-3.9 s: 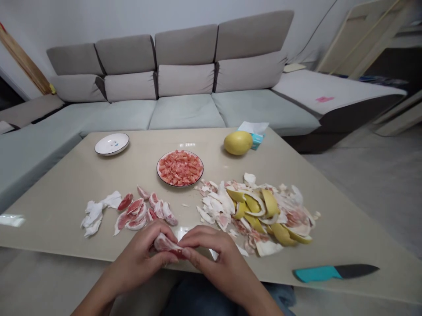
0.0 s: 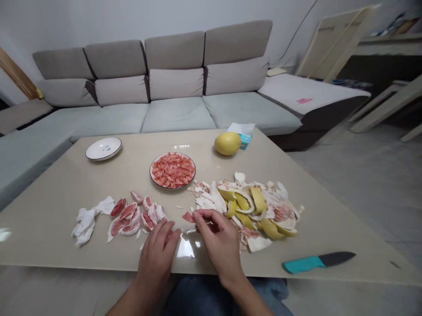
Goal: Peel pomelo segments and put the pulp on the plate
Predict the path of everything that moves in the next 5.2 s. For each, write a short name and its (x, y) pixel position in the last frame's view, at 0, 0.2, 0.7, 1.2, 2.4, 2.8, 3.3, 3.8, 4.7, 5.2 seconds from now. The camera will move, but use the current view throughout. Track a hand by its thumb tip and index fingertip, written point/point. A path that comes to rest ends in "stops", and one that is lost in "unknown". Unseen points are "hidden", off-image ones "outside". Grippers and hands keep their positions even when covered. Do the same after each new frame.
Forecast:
small piece of pink pomelo pulp: (189, 217) (187, 219) (185, 222) (171, 235) (172, 243) (173, 241) (170, 251) (171, 245) (171, 243) (175, 248)
left hand: (171, 241)/(180, 232) (171, 245)/(176, 234) (164, 247)/(173, 232) (180, 236)/(174, 223) (177, 249)/(172, 232) (178, 247)/(175, 236) (169, 253)/(174, 242) (175, 252)/(169, 239) (172, 247)/(179, 240) (177, 257)/(181, 249)
right hand: (195, 213)/(192, 217) (194, 214)/(191, 218) (191, 216)/(188, 221) (183, 233)/(176, 233) (175, 243)/(172, 235) (184, 238)/(177, 246) (213, 214)/(203, 212) (190, 230)/(187, 222) (184, 242)/(177, 238) (184, 242)/(180, 249)

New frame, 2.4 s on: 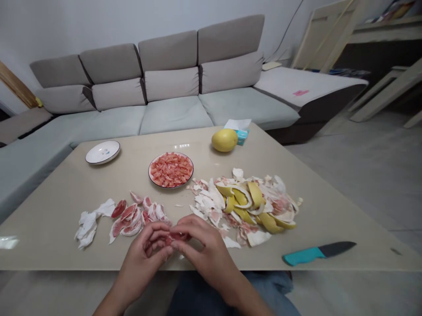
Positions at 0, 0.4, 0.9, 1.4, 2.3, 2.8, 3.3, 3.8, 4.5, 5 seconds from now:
small piece of pink pomelo pulp: (169, 240) (171, 238) (168, 248) (169, 242) (169, 240) (173, 245) (170, 241) (178, 242) stops
left hand: (175, 245)/(170, 229) (176, 243)/(174, 233) (167, 250)/(173, 239) (173, 249)/(167, 236) (170, 244)/(176, 237) (175, 253)/(179, 245) (175, 248)/(171, 237) (177, 248)/(176, 237) (176, 234)/(176, 237) (176, 233)/(176, 236)
right hand: (172, 240)/(169, 232) (181, 235)/(174, 243) (210, 210)/(199, 208) (187, 226)/(184, 220) (181, 238)/(174, 235) (181, 239)/(177, 245) (208, 210)/(206, 200) (180, 236)/(177, 242) (175, 244)/(175, 240) (177, 240)/(174, 239)

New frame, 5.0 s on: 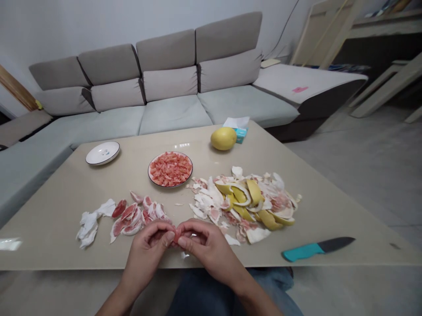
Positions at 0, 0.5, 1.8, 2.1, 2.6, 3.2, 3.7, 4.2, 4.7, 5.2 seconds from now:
small piece of pink pomelo pulp: (176, 237) (177, 237) (175, 232) (173, 231) (165, 226) (148, 221) (152, 226) (149, 218) (148, 222) (158, 232)
left hand: (175, 231)/(175, 234) (178, 233)/(175, 234) (170, 227)/(171, 226) (169, 223)/(169, 223) (161, 218)/(163, 214) (145, 216)/(148, 210) (151, 221)/(153, 214) (147, 215)/(150, 207) (147, 217)/(148, 209) (157, 236)/(160, 229)
right hand: (175, 237)/(173, 237) (177, 241)/(172, 238) (176, 230)/(175, 226) (179, 225)/(176, 225) (180, 223)/(174, 220) (176, 178)/(171, 175) (157, 225)/(155, 225) (175, 177)/(168, 174) (150, 227)/(145, 219) (159, 232)/(155, 227)

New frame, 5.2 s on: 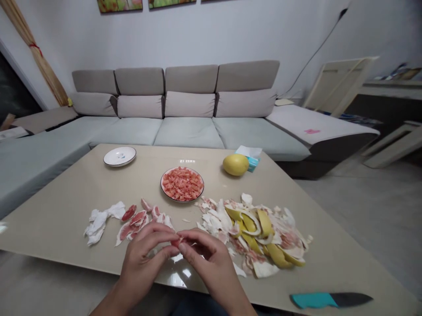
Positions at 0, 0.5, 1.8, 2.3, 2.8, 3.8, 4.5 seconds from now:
small piece of pink pomelo pulp: (177, 241) (179, 239) (180, 239) (181, 239) (179, 240) (175, 231) (168, 220)
left hand: (175, 245)/(179, 240) (175, 243)/(178, 239) (177, 240)/(182, 239) (176, 238)/(179, 237) (175, 240)/(179, 237) (173, 228)/(172, 226) (169, 219)/(168, 218)
right hand: (179, 242)/(175, 237) (178, 242)/(173, 238) (179, 242)/(179, 237) (182, 242)/(178, 236) (185, 245)/(177, 237) (179, 234)/(181, 231) (174, 227)/(171, 222)

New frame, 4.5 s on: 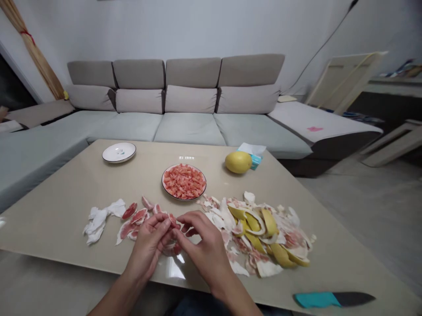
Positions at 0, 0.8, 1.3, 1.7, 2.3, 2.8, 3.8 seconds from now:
small piece of pink pomelo pulp: (172, 220) (183, 228) (185, 232) (187, 237) (187, 233) (189, 234) (191, 235)
left hand: (173, 219)/(171, 218) (185, 230)/(179, 227) (186, 234)/(185, 231) (187, 234)/(182, 231) (185, 225)/(188, 223) (196, 232)/(192, 228) (195, 235)/(192, 233)
right hand: (178, 228)/(175, 222) (183, 235)/(182, 229) (192, 237)/(186, 239) (191, 240)/(190, 244) (190, 233)/(189, 236) (197, 235)/(194, 239) (196, 238)/(195, 241)

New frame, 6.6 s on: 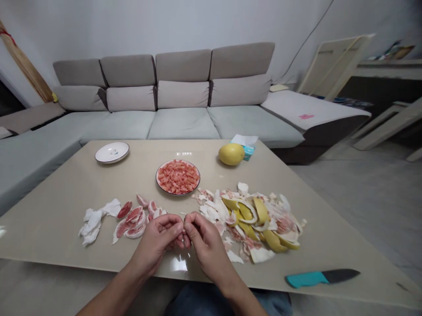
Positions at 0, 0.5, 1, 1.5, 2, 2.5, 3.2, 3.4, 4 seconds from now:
small piece of pink pomelo pulp: (183, 230) (166, 224) (166, 210) hidden hidden hidden hidden hidden hidden
left hand: (186, 224)/(185, 230) (165, 215)/(166, 211) (163, 203)/(167, 200) (176, 152)/(178, 152) (182, 168)/(184, 166) (171, 201)/(176, 198) (165, 247)/(171, 241) (168, 245)/(168, 235) (166, 238)/(170, 226)
right hand: (184, 220)/(185, 234) (203, 221)/(201, 228) (217, 213)/(212, 214) (210, 215)/(203, 210) (205, 216)/(203, 218) (200, 218)/(198, 214) (176, 251)/(170, 230) (175, 248)/(170, 234) (177, 243)/(171, 245)

